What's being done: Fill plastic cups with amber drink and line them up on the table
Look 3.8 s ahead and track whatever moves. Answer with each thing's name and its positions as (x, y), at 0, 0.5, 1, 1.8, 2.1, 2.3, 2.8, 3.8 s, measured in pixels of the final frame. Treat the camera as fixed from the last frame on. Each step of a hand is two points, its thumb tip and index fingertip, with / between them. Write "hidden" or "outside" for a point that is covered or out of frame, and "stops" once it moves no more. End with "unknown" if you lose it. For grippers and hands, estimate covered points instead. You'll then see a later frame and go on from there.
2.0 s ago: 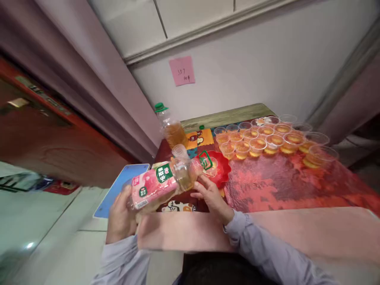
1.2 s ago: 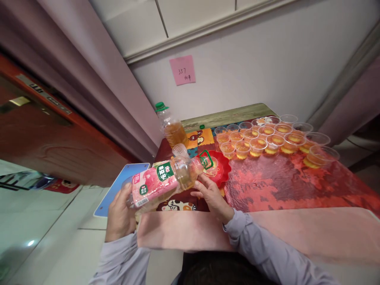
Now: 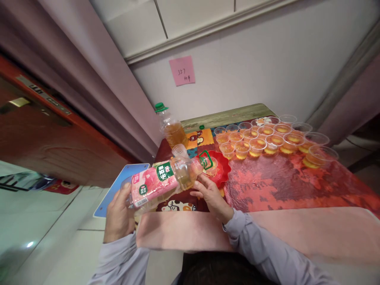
large clear bottle with pink label and green handle: (165, 180) (165, 180) (165, 181) (165, 180) (165, 180) (165, 180) (168, 179) (159, 189)
left hand: (134, 182)/(136, 182) (135, 182)/(136, 183) (135, 182)/(136, 183) (134, 183)/(136, 184) (133, 183)/(135, 183) (133, 183)/(135, 184) (136, 184)/(143, 181) (135, 207)/(145, 198)

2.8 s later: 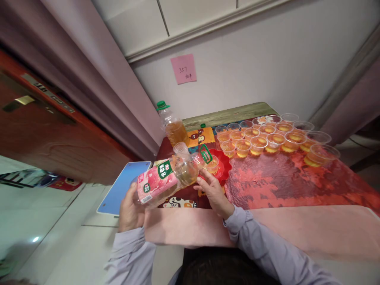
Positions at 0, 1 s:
large clear bottle with pink label and green handle: (169, 177) (160, 186)
left hand: (138, 181)/(145, 178) (137, 203)/(147, 194)
right hand: (196, 178)/(195, 166) (195, 184)/(192, 174)

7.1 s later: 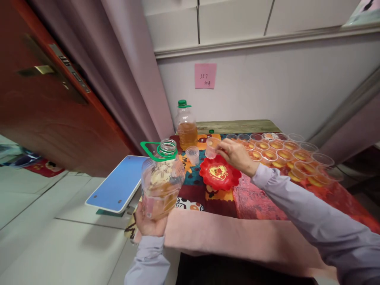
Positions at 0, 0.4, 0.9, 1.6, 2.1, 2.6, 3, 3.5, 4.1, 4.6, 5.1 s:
large clear bottle with pink label and green handle: (161, 181) (161, 181) (165, 181) (179, 179) (179, 177) (180, 175) (181, 174) (182, 173) stops
clear plastic cup: (212, 147) (220, 165) stops
left hand: (139, 202)/(149, 189) (143, 197)/(152, 188) (142, 196)/(150, 188) (145, 188)/(150, 183) (148, 180)/(152, 179) (149, 178)/(152, 176) (150, 174)/(153, 174) (150, 172)/(155, 172) (153, 168)/(155, 171) (156, 166)/(154, 170) (157, 165)/(153, 171)
right hand: (217, 150)/(216, 152) (224, 168)/(221, 165) (221, 169)/(224, 158) (210, 182)/(208, 169) (209, 187)/(207, 171) (210, 185)/(207, 170) (213, 183)/(208, 169) (214, 182)/(208, 168) stops

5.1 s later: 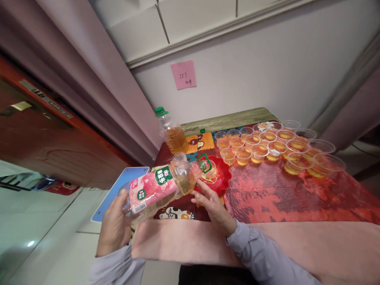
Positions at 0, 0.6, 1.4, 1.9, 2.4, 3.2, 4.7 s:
right hand: (194, 194)/(192, 178) (194, 194)/(191, 179) (194, 195)/(192, 179) (194, 195)/(190, 179) (193, 196)/(190, 179) (193, 196)/(192, 178) (205, 175)/(210, 160)

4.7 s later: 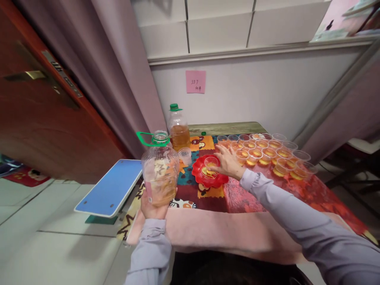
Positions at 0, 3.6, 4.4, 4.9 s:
clear plastic cup: (185, 156) (196, 146) (211, 165) (211, 165)
right hand: (208, 169)/(213, 156) (200, 149)/(202, 150) (216, 170)/(212, 162) (213, 178)/(210, 177)

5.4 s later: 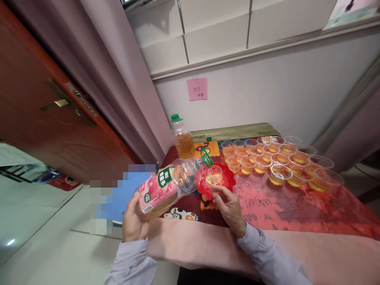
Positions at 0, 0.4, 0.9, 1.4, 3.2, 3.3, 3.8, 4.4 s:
large clear bottle with pink label and green handle: (170, 185) (182, 182) (186, 186) (194, 180) (187, 189) (182, 190) (173, 185) (186, 195)
left hand: (141, 192)/(144, 188) (147, 192)/(151, 187) (169, 223)/(154, 191) (182, 216)/(165, 187) (190, 198)/(178, 179) (186, 199)/(174, 178) (172, 202)/(161, 175) (178, 216)/(175, 179)
right hand: (213, 193)/(211, 189) (205, 193)/(202, 179) (205, 187)/(209, 168) (201, 194)/(201, 170) (203, 198)/(192, 188) (201, 204)/(194, 191) (223, 192)/(220, 194) (217, 165)/(214, 168)

